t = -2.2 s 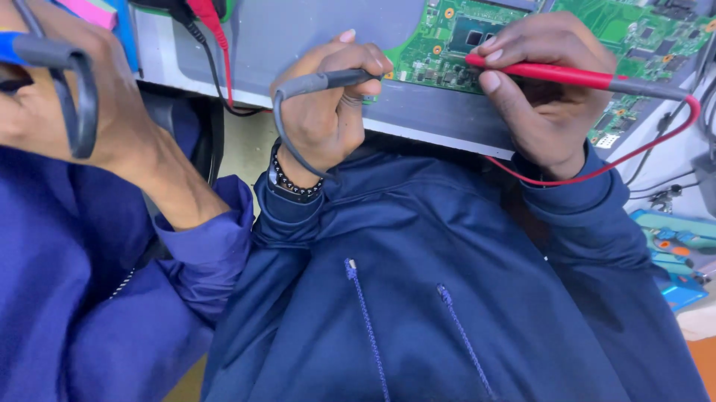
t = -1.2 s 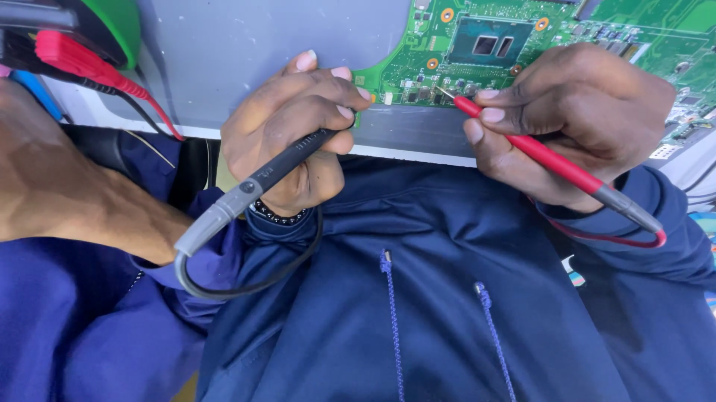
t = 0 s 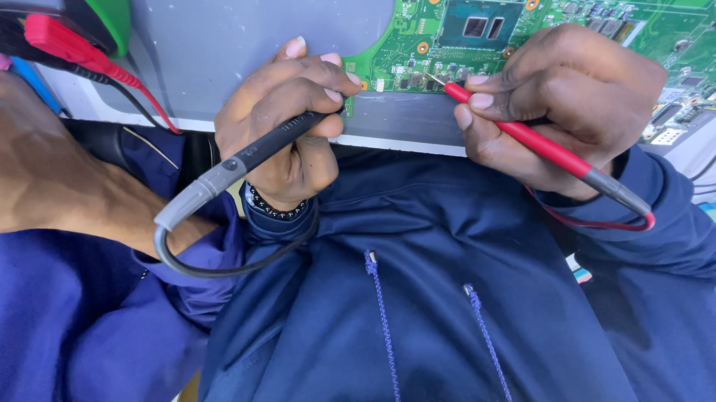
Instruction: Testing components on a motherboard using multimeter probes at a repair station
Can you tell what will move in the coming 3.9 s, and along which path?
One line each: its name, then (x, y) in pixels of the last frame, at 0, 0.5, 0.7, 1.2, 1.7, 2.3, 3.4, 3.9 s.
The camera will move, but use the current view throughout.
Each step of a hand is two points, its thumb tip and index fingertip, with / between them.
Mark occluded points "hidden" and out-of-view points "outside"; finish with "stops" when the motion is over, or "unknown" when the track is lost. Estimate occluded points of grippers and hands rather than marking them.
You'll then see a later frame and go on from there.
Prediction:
right hand: (456, 105)/(487, 107) (451, 104)/(486, 105) (451, 107)/(486, 106) (449, 115)/(486, 110) (477, 109)/(494, 109) (475, 116)/(502, 118) (474, 107)/(500, 111) (470, 113)/(501, 113)

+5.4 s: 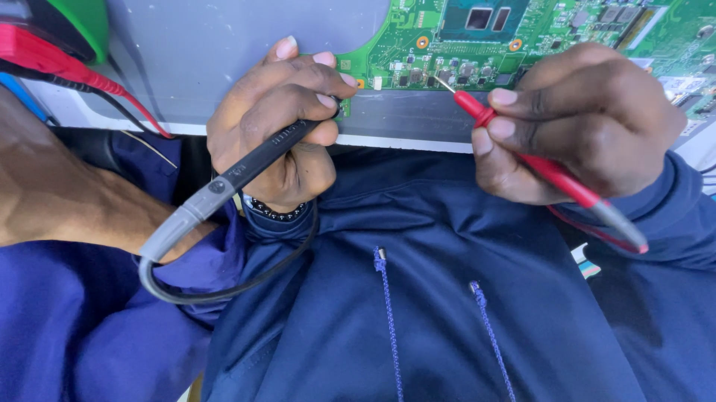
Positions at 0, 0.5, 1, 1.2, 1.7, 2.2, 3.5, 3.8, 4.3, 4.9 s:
red multimeter probe: (546, 168) (476, 160) (583, 25) (579, 20) (585, 36) (580, 33) (577, 36) (576, 34) (573, 36) (569, 37)
black multimeter probe: (243, 172) (243, 171) (253, 164) (254, 168) (251, 170) (250, 172) (259, 169) (249, 181) (247, 178) (245, 177)
right hand: (482, 131)/(505, 135) (441, 154)/(442, 153) (551, 22)/(566, 4) (564, 23)/(555, 26) (486, 61)/(500, 33) (480, 40)/(489, 43) (477, 65)/(495, 55) (476, 52)/(493, 56) (470, 50)/(481, 69) (483, 63)/(489, 57)

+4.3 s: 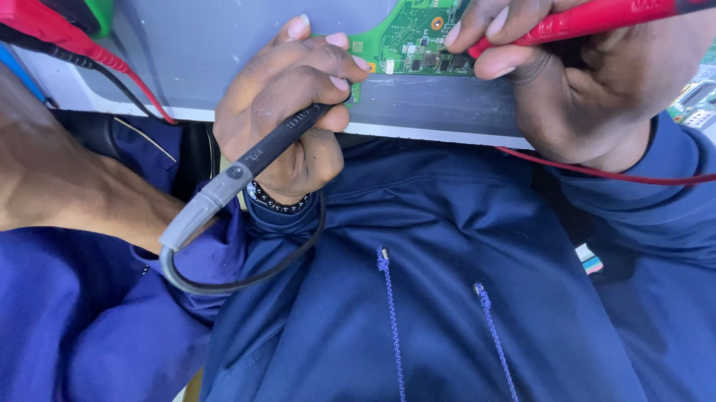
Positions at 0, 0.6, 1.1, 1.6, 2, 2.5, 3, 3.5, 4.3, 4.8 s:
red multimeter probe: (593, 17) (589, 18) (593, 20) (589, 25) (589, 28) stops
right hand: (486, 33)/(495, 54) (499, 46)/(504, 41) (491, 43)/(504, 54) (486, 42)/(502, 58) (485, 47)/(503, 64) (499, 37)/(496, 66) (500, 38)/(498, 75) (486, 46)/(489, 73) (496, 41)/(486, 77) (490, 41)/(475, 75)

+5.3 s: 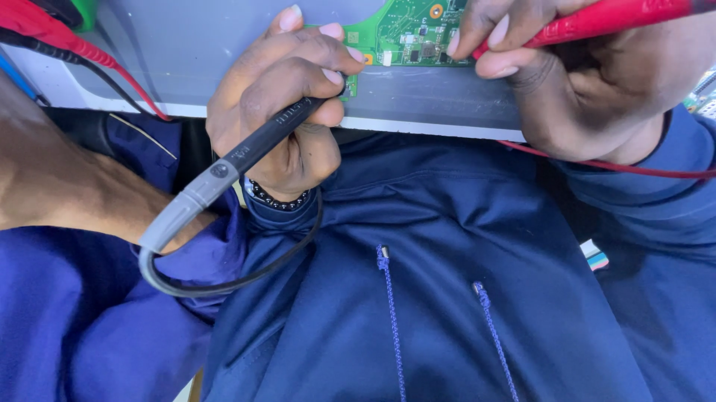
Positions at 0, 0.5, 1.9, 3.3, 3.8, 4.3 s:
red multimeter probe: (599, 19) (592, 23) (593, 24) (587, 30) stops
right hand: (496, 36)/(496, 70) (496, 39)/(493, 76) (507, 27)/(489, 63) (505, 24)/(490, 82) (496, 37)/(483, 82) (495, 39)/(490, 84)

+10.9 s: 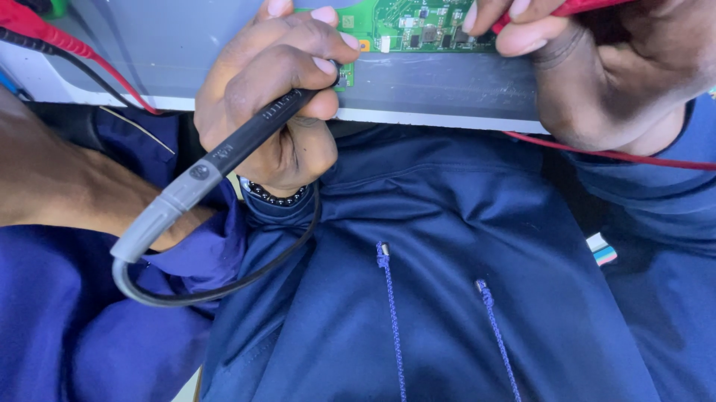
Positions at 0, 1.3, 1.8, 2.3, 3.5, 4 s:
red multimeter probe: hidden hidden outside (630, 115) (603, 125) (613, 120)

